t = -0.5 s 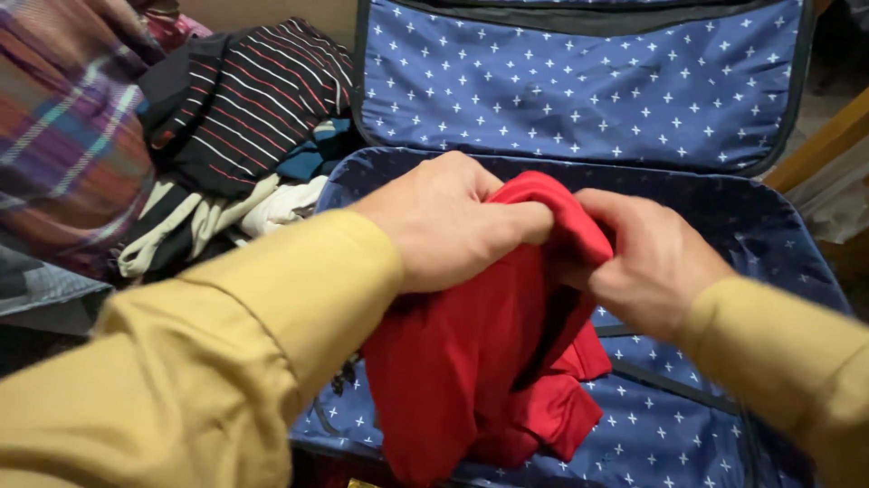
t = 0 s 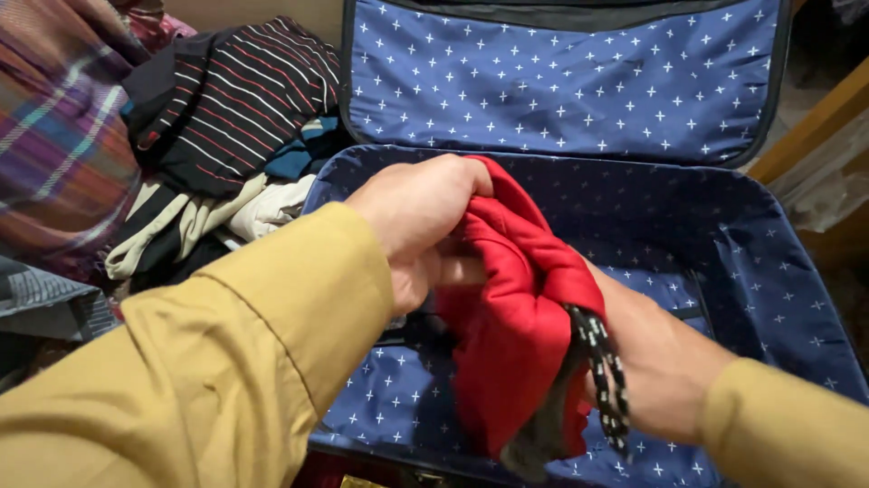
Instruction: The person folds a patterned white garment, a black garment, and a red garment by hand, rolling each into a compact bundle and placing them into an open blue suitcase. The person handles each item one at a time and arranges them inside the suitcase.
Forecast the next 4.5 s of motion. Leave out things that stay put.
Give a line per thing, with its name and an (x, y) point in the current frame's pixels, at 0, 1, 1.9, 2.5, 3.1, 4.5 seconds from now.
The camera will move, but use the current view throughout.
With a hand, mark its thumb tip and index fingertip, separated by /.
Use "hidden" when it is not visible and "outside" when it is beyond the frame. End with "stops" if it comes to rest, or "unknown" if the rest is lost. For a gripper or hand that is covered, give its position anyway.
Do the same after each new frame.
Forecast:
red garment: (519, 309) (569, 368) (541, 388) (533, 416) (472, 401) (480, 387)
left hand: (483, 184)/(503, 194) (552, 259)/(572, 281) (561, 260)/(500, 258) (567, 432)/(509, 412) (525, 342)/(491, 385) (552, 349)/(533, 335)
right hand: (522, 367)/(498, 254) (604, 255)/(548, 284) (562, 366)/(544, 338) (563, 388)/(532, 359) (511, 474)/(487, 297) (561, 429)/(504, 299)

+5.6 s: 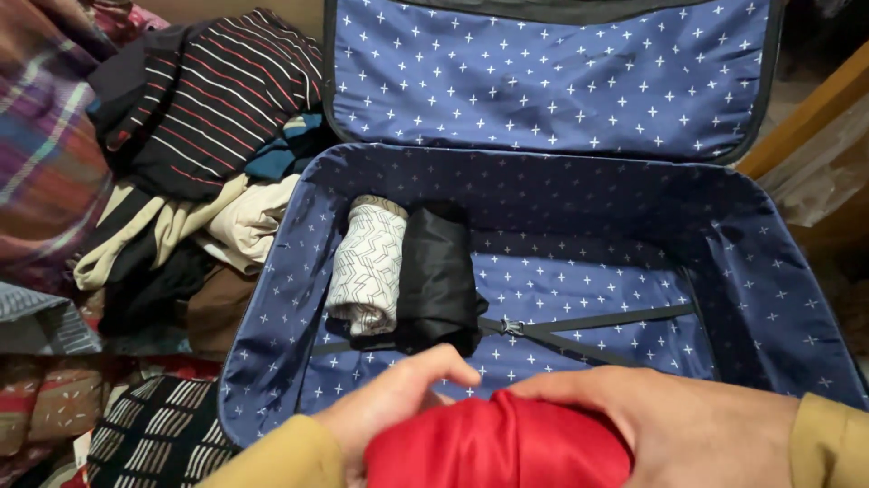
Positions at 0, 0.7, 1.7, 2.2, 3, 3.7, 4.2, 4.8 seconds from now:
red garment: (496, 447) (538, 357) (536, 356) (546, 357) (524, 357) (534, 345) (541, 342) (548, 321)
left hand: (472, 372)/(486, 414) (493, 281)/(481, 338) (425, 268)/(434, 300) (468, 229)/(536, 263) (434, 226)/(520, 265) (464, 195)/(543, 240) (472, 243)/(411, 289) (539, 242)/(556, 270)
right hand: outside/(488, 404) (559, 314)/(516, 346) (553, 316)/(528, 315) (585, 307)/(511, 338) (544, 315)/(491, 335) (602, 276)/(510, 304) (569, 285)/(530, 308) (610, 295)/(538, 286)

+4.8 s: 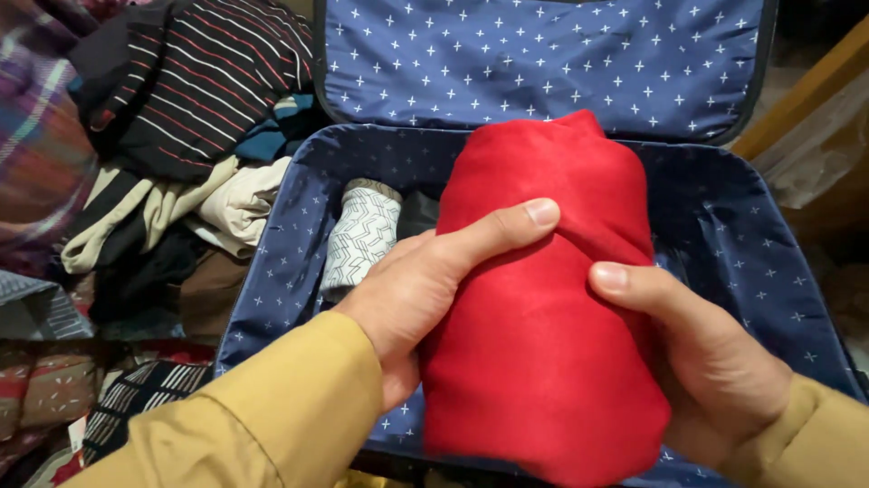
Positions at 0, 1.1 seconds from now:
red garment: (546, 298) (524, 353)
left hand: (537, 215)/(555, 248) (486, 222)/(498, 237)
right hand: (609, 270)/(537, 265) (593, 372)/(536, 326)

